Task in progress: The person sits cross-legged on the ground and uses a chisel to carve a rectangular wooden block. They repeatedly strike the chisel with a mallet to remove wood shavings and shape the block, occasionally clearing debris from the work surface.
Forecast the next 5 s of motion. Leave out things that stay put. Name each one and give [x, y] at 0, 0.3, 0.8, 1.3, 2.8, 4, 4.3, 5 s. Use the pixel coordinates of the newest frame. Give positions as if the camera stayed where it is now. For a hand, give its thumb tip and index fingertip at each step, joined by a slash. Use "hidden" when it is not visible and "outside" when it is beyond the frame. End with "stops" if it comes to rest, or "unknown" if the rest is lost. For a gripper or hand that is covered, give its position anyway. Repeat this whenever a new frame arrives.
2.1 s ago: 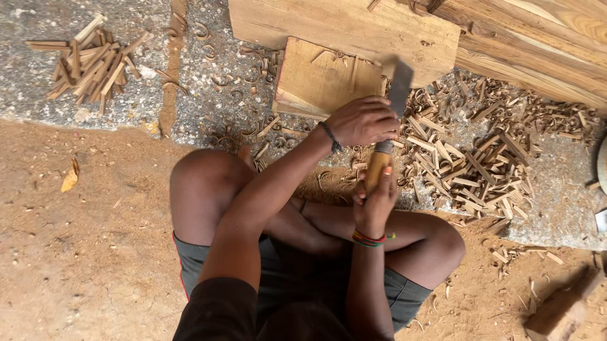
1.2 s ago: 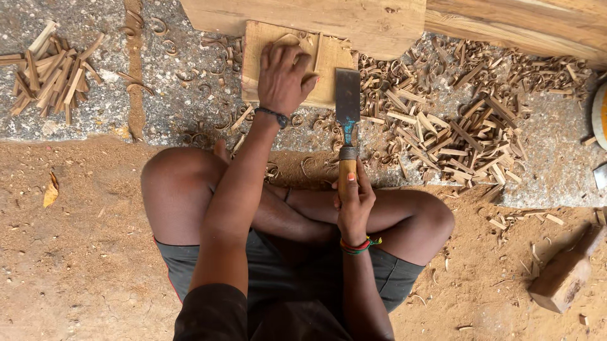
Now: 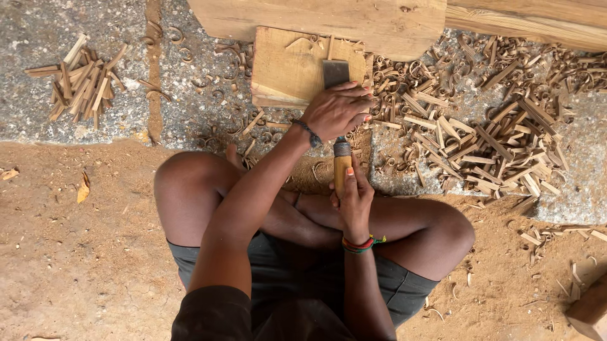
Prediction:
wide chisel with wooden handle: [340, 133] [339, 125] [336, 106] [421, 115] [332, 147] [348, 118] [352, 115] [341, 126]
left hand: [366, 118]/[369, 105] [365, 110]/[372, 91] [362, 95]/[375, 64] [328, 81]/[319, 47] [372, 146]/[376, 110] [393, 118]/[368, 109] [396, 115]/[379, 102] [382, 110]/[369, 110]
right hand: [349, 169]/[351, 151] [348, 162]/[347, 145] [342, 145]/[343, 129] [415, 166]/[419, 141] [341, 187]/[346, 169] [349, 156]/[353, 138] [351, 155]/[354, 139] [345, 169]/[350, 152]

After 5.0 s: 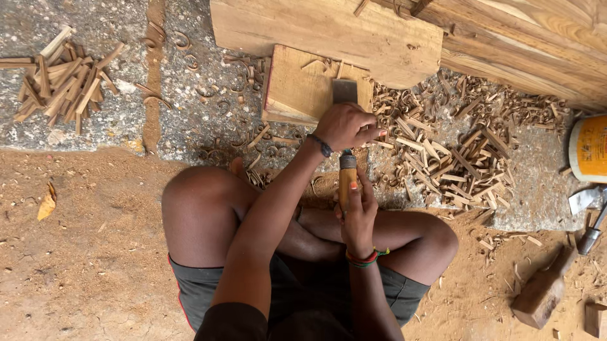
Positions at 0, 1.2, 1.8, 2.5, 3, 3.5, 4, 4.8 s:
wide chisel with wooden handle: [346, 144] [372, 155] [360, 158] [333, 179] [325, 181] [291, 194] [329, 181] [345, 164]
thin pale wooden peg: [340, 70] [340, 70] [345, 111] [26, 159] [57, 100] stops
left hand: [382, 131]/[368, 130] [339, 99]/[319, 74] [316, 111]/[311, 106] [70, 144]/[65, 142] [46, 168]/outside [125, 289]/[112, 285] [346, 171]/[351, 162] [473, 147]/[469, 135]
right hand: [355, 184]/[355, 168] [373, 192]/[375, 175] [357, 196]/[363, 180] [335, 211]/[333, 198] [327, 213]/[322, 205] [302, 231]/[311, 207] [312, 217]/[323, 198] [331, 218]/[337, 201]

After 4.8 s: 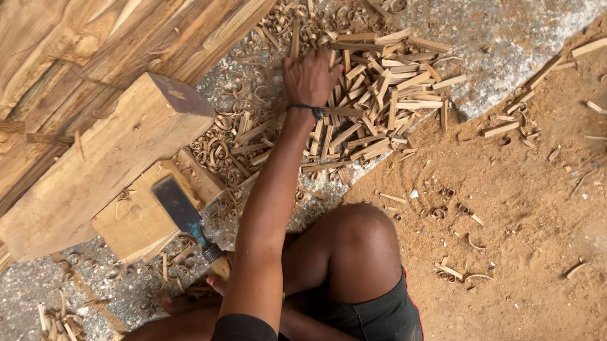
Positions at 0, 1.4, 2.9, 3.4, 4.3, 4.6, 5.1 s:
wide chisel with wooden handle: [199, 235] [216, 226] [195, 232] [198, 228] [189, 247] [197, 247] [197, 244]
brown wooden peg: hidden [137, 191] [122, 185] [127, 179] [108, 193] stops
left hand: [336, 67]/[320, 61] [145, 191]/[145, 192] [146, 196]/[130, 186] [154, 190]/[132, 179] [191, 217]/[150, 193] [230, 226]/[222, 229] [230, 216]/[218, 227]
right hand: [219, 295]/[221, 269] [229, 266]/[233, 262] [207, 279]/[219, 248] [219, 272]/[225, 235] [212, 283]/[216, 249] [209, 289]/[212, 256] [205, 289]/[209, 255]

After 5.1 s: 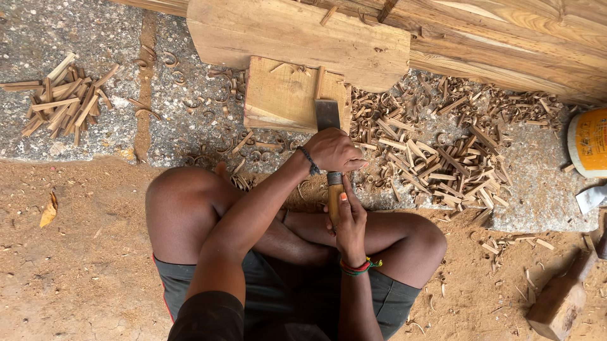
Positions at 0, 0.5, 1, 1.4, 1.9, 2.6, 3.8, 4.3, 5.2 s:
wide chisel with wooden handle: [333, 161] [333, 161] [328, 158] [331, 151] [331, 135] [329, 126] [334, 144] [332, 136] [358, 156]
left hand: [364, 163]/[341, 163] [366, 160]/[344, 161] [361, 159]/[346, 157] [361, 159]/[344, 155] [362, 145]/[342, 135] [359, 143]/[379, 116] [370, 146]/[353, 144] [373, 141]/[360, 136] [317, 106]/[309, 73]
right hand: [343, 195]/[345, 176] [344, 192]/[345, 174] [336, 191]/[339, 174] [338, 181]/[341, 166] [335, 164]/[338, 151] [333, 168]/[337, 152] [343, 175]/[343, 159] [339, 161]/[341, 147] [354, 191]/[358, 175]

